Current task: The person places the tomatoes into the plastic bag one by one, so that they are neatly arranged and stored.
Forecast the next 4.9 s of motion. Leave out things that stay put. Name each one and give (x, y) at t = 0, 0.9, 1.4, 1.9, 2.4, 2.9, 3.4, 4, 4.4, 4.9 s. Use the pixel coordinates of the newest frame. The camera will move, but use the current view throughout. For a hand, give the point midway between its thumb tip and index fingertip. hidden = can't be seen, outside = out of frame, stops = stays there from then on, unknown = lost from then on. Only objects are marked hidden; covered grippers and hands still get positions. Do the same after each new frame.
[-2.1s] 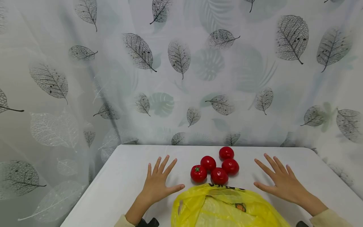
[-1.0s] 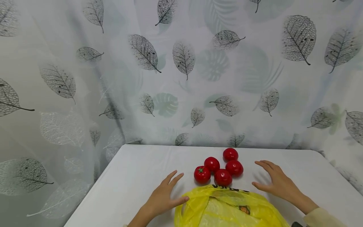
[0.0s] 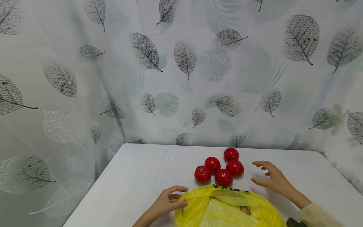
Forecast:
left hand: (190, 195) (191, 202) stops
right hand: (253, 171) (248, 168) (245, 168) (244, 167) (241, 168) (241, 166) (240, 167) (240, 166) (239, 167) (237, 168)

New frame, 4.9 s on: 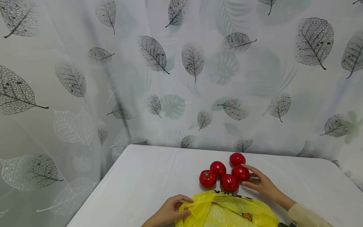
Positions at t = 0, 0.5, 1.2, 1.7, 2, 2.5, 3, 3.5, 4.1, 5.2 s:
red tomato: (240, 174) (242, 174) (245, 175) (247, 175) (248, 176) (251, 179) (253, 187) (250, 199) (249, 211) (248, 213)
right hand: (244, 174) (245, 173) (247, 174) (251, 175) (252, 175) (255, 178) (257, 185) (255, 197) (252, 208) (252, 203)

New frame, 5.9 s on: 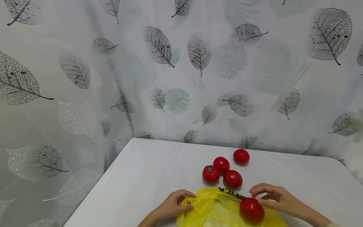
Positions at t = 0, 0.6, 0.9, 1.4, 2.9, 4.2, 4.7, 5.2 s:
right hand: (256, 197) (255, 187) (252, 183) (250, 176) (247, 155) (242, 155) stops

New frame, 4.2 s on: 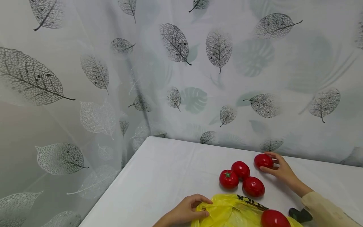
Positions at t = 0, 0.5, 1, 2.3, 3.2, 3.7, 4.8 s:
red tomato: (264, 162) (263, 162) (264, 163) (270, 166) (271, 175) (268, 179) (261, 191)
right hand: (265, 160) (264, 160) (265, 161) (272, 164) (272, 171) (270, 176) (263, 189)

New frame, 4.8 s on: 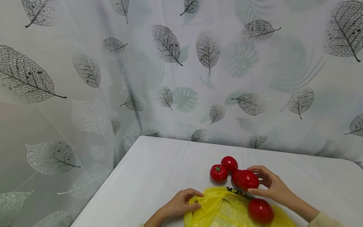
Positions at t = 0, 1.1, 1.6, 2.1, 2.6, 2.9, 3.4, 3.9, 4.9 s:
red tomato: (248, 180) (240, 191) (239, 198) (236, 201) stops
right hand: (250, 179) (243, 190) (241, 197) (237, 199) (238, 201) (238, 200) (238, 198) (241, 194) (245, 178)

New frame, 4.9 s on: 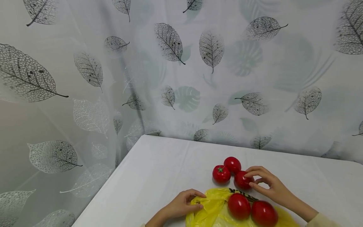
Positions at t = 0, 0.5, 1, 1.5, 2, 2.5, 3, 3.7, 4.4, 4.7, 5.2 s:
red tomato: (244, 180) (244, 180) (244, 180) (244, 181) (245, 181) (245, 181) (245, 182) (246, 182) (244, 182) (242, 182) (236, 186)
right hand: (249, 181) (249, 180) (247, 178) (245, 179) (246, 179) (247, 178) (247, 179) (249, 179) (248, 180) (246, 180) (241, 183)

